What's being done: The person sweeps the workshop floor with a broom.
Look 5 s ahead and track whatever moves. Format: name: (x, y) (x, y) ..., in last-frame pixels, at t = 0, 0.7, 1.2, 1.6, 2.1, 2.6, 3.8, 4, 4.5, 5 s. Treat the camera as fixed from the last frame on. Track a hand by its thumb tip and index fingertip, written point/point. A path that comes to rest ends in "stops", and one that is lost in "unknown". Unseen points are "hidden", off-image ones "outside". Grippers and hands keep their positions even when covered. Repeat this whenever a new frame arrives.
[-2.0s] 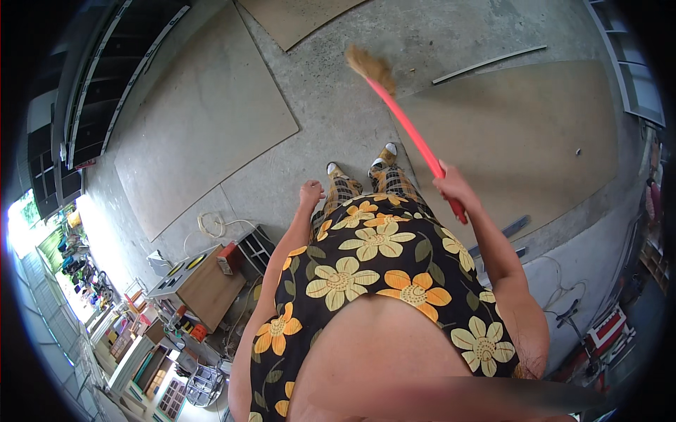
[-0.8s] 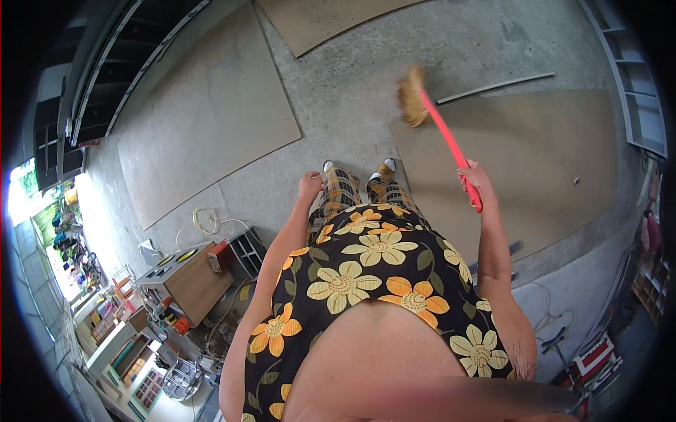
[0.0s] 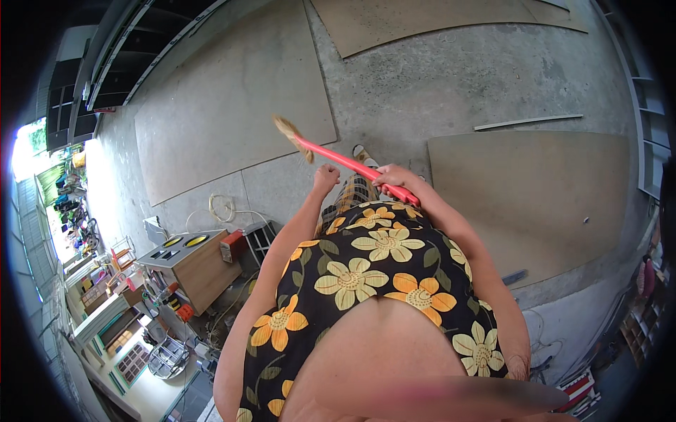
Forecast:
straw broom with red handle: (338, 158) (422, 94) (311, 97) (374, 77) (402, 56) (453, 41) outside (328, 0) outside outside
left hand: (337, 171)/(337, 173) (305, 164)/(307, 165) (298, 172)/(299, 174) (306, 179)/(306, 181) (324, 131)/(324, 133) (334, 129)/(334, 133) (321, 82)/(322, 87) (309, 65)/(310, 69) (294, 55)/(295, 60) (291, 51)/(292, 56)
right hand: (374, 183)/(373, 180) (412, 133)/(418, 132) (329, 113)/(332, 115) (378, 118)/(381, 116) (423, 78)/(424, 79) (469, 81)/(468, 81) (393, 28)/(395, 29) (348, 16)/(348, 19) (423, 4)/(424, 6) outside

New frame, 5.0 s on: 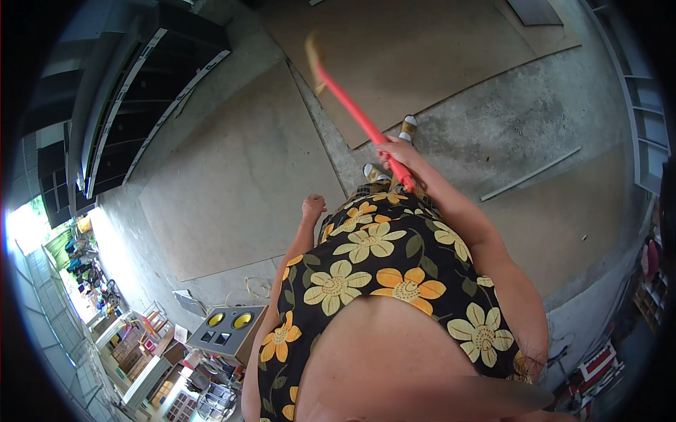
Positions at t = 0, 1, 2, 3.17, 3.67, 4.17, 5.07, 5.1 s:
straw broom with red handle: (352, 109) (474, 42) outside outside outside outside outside outside
left hand: (321, 198)/(322, 199) (339, 123)/(340, 127) (288, 45)/(290, 49) (316, 19)/(316, 24) outside outside outside outside
right hand: (377, 149)/(375, 144) (470, 69)/(473, 71) (420, 18)/(421, 22) outside outside outside outside outside

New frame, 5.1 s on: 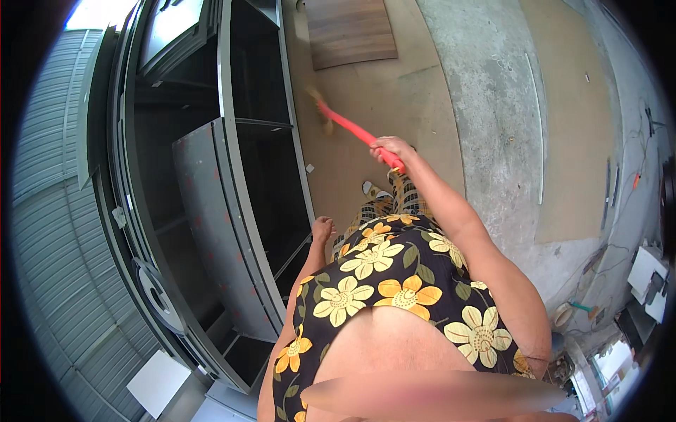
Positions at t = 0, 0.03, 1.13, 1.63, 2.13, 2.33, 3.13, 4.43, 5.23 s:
straw broom with red handle: (353, 128) (366, 121) (492, 74) (506, 214) (436, 48) (429, 28) (576, 200) (609, 209) (562, 50)
left hand: (333, 218)/(333, 218) (333, 213)/(334, 213) (341, 155)/(341, 157) (345, 111)/(344, 113) (322, 100)/(321, 104) (326, 93)/(325, 97) (369, 68)/(369, 73) (455, 76)/(450, 82) (499, 32)/(494, 37)
right hand: (378, 143)/(379, 144) (383, 139)/(384, 140) (497, 130)/(506, 126) (485, 204)/(484, 207) (417, 61)/(419, 64) (430, 70)/(433, 72) (551, 207)/(549, 211) (593, 221)/(592, 225) (598, 124)/(596, 123)

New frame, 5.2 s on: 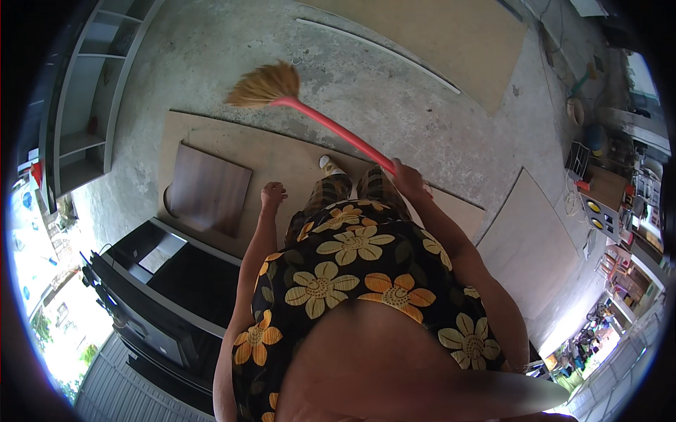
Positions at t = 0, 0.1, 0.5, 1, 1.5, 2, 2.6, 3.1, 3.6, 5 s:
straw broom with red handle: (330, 124) (347, 112) (483, 137) (452, 95) (422, 49) (509, 85) (441, 18) (459, 49) (454, 81) (463, 59)
left hand: (280, 185)/(281, 185) (280, 181)/(281, 181) (306, 204)/(304, 204) (334, 159)/(333, 159) (321, 167)/(322, 168) (341, 157)/(342, 156) (396, 116)/(391, 117) (395, 101)/(395, 104) (394, 78)/(394, 81) (367, 122)/(363, 124)
right hand: (395, 173)/(396, 165) (415, 180)/(416, 169) (473, 178)/(474, 176) (452, 127)/(453, 130) (461, 120)/(463, 106) (502, 104)/(503, 109) (473, 59)/(466, 56) (480, 110)/(484, 98) (471, 134)/(478, 123) (482, 113)/(484, 112)

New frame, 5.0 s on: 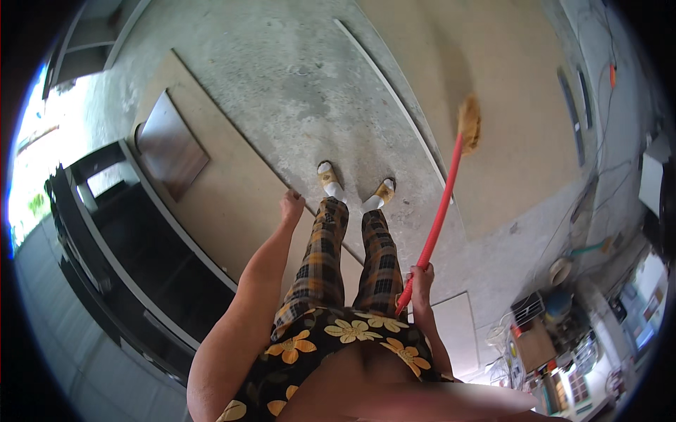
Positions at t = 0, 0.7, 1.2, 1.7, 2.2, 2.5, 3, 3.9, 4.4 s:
straw broom with red handle: (448, 192) (312, 174) (258, 126) (459, 124) (277, 19) outside (212, 22) outside (107, 116)
left hand: (300, 199)/(297, 197) (277, 293)/(279, 292) (271, 279)/(274, 278) (269, 250)/(272, 248) (295, 232)/(298, 231) (297, 230)/(300, 229) (283, 220)/(287, 219) (312, 225)/(317, 222) (306, 186)/(311, 182)
right hand: (413, 268)/(418, 266) (297, 190)/(301, 196) (293, 196)/(301, 190) (447, 119)/(451, 123) (295, 36)/(298, 39) (322, 18)/(331, 20) (225, 23)/(231, 21) outside (128, 59)/(136, 62)

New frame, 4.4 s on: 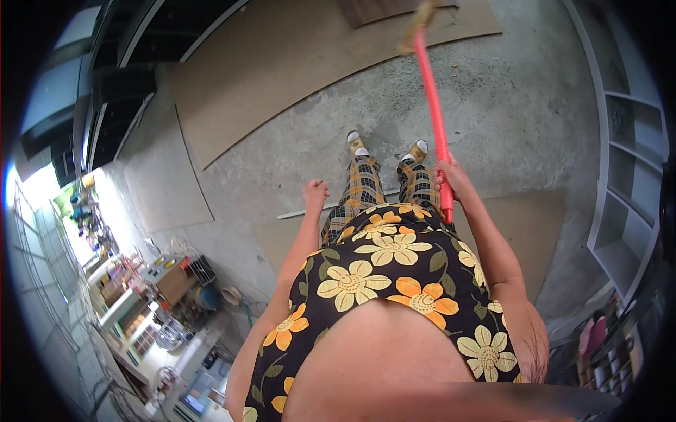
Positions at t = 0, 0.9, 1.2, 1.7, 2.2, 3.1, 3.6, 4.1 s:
straw broom with red handle: (433, 100) (433, 107) (402, 140) (472, 116) (405, 99) (455, 56) (505, 53) (493, 115)
left hand: (323, 183)/(323, 184) (334, 192)/(335, 192) (337, 179)/(337, 180) (332, 177)/(333, 176) (335, 165)/(335, 166) (339, 108)/(339, 110) (362, 116)/(361, 117) (388, 107)/(388, 109)
right hand: (436, 166)/(437, 155) (447, 140)/(447, 138) (428, 191)/(425, 177) (486, 151)/(486, 149) (424, 139)/(421, 128) (475, 103)/(475, 99) (508, 74)/(507, 72) (519, 145)/(512, 140)

